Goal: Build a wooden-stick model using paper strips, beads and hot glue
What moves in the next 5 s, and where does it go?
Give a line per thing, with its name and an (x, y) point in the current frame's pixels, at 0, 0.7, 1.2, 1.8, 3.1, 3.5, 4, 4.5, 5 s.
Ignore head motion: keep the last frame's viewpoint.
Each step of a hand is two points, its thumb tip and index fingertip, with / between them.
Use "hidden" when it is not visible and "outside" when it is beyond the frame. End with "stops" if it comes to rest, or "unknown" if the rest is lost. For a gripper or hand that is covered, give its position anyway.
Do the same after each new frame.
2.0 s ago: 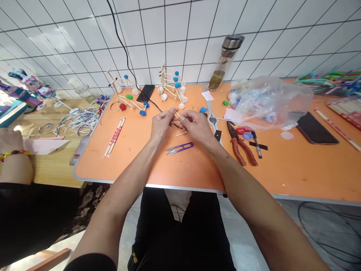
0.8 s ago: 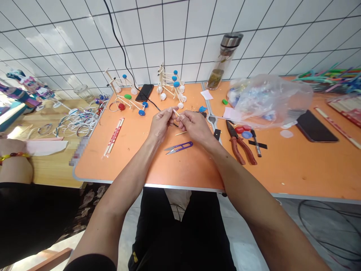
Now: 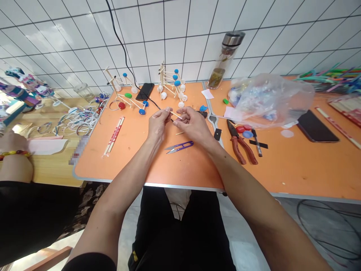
left hand: (174, 104)/(171, 110) (167, 95)/(172, 107) (176, 103)/(173, 113) (178, 104)/(176, 107) (186, 112)/(178, 115) (186, 112)/(177, 117) (178, 106)/(173, 117) (179, 105)/(175, 113) (180, 105)/(174, 120)
right hand: (174, 122)/(175, 115) (179, 117)/(179, 119) (177, 117)/(177, 120) (180, 116)/(180, 120) (180, 113)/(182, 118) (180, 116)/(181, 119) stops

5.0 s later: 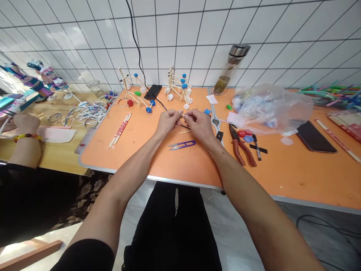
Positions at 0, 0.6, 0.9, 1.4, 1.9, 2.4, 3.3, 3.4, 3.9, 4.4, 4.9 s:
left hand: (186, 104)/(179, 118) (187, 109)/(180, 118) (187, 106)/(181, 119) (183, 108)/(177, 117) (179, 108)/(177, 117) (180, 100)/(178, 114) (183, 107)/(178, 115) (182, 108)/(178, 114) (183, 113)/(182, 112) (184, 115)/(183, 119) (185, 117)/(183, 121)
right hand: (184, 116)/(185, 120) (184, 116)/(185, 120) (184, 116)/(184, 120) (182, 119)/(183, 117) (185, 115)/(185, 115) (187, 114)/(187, 117) (185, 115)/(187, 110) (185, 117)/(186, 110) (187, 116)/(187, 119) (186, 114)/(188, 112) (184, 114)/(188, 116)

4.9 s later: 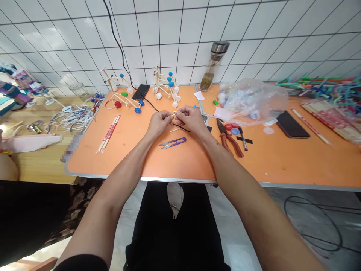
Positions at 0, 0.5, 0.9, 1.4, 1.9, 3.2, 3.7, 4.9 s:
left hand: (174, 115)/(173, 119) (175, 117)/(173, 111) (172, 113)/(172, 115) (174, 106)/(172, 113) (172, 108)/(170, 117) (179, 113)/(174, 116) (176, 110)/(172, 113) (174, 110)/(170, 116)
right hand: (173, 112)/(177, 114) (174, 109)/(179, 113) (174, 107)/(180, 112) (174, 106)/(180, 111) (175, 103)/(180, 110) (174, 109)/(178, 113) (172, 110)/(178, 113) (174, 113)/(178, 115)

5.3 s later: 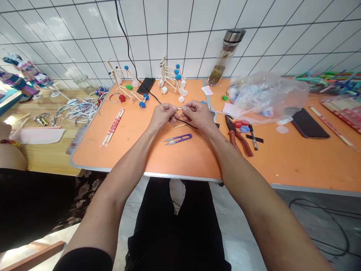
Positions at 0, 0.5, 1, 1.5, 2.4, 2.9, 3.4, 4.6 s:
short wooden stick: (180, 108) (180, 108) (180, 108) (180, 107) (179, 109) (180, 107) (180, 107) (174, 102)
left hand: (181, 106)/(176, 111) (181, 107)/(176, 111) (182, 107)/(176, 110) (181, 106)/(175, 110) (183, 104)/(175, 111) (180, 102)/(173, 109) (182, 104)/(176, 108) (174, 99)/(170, 106)
right hand: (178, 108)/(183, 110) (180, 108)/(184, 111) (180, 107)/(184, 111) (180, 106)/(184, 111) (177, 108)/(183, 110) (180, 98)/(185, 107) (180, 106)/(184, 109) (192, 95)/(195, 97)

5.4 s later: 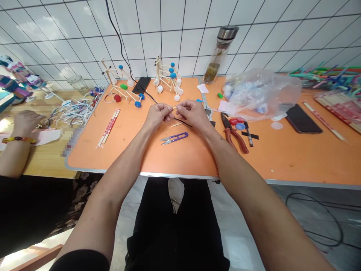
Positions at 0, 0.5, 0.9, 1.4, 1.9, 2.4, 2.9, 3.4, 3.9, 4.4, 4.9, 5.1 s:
left hand: (178, 105)/(171, 112) (177, 104)/(171, 111) (174, 105)/(170, 112) (173, 94)/(169, 107) (175, 102)/(170, 111) (176, 100)/(170, 110) (174, 101)/(169, 110) (176, 101)/(170, 110) (173, 95)/(169, 107) (177, 99)/(170, 109) stops
right hand: (175, 108)/(178, 109) (175, 108)/(178, 109) (176, 100)/(178, 107) (176, 104)/(180, 109) (175, 103)/(180, 108) (175, 102)/(180, 108) (173, 99)/(180, 108) (173, 103)/(179, 109) (176, 102)/(181, 108) (177, 103)/(181, 108) (174, 101)/(180, 108) (172, 100)/(180, 108)

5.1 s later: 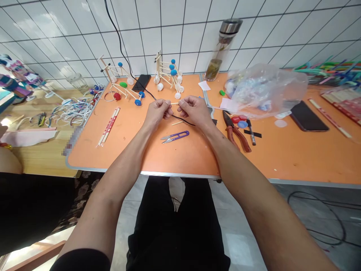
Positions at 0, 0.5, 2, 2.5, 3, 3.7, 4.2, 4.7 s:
short wooden stick: (174, 104) (175, 104) (153, 111) (153, 111) (153, 111) (153, 111) (153, 111) hidden
chopsticks in red-printed wrapper: (109, 126) (109, 126) (109, 126) (109, 126) (109, 126) (109, 119) (109, 112) (158, 98)
left hand: (177, 95)/(169, 107) (174, 97)/(169, 106) (148, 103)/(147, 104) unknown
right hand: (173, 98)/(181, 106) (176, 93)/(180, 106) (183, 104)/(181, 106) (183, 105)/(181, 106) (183, 105)/(179, 106) (182, 106)/(178, 108) (185, 104)/(182, 105) (176, 102)/(177, 106)

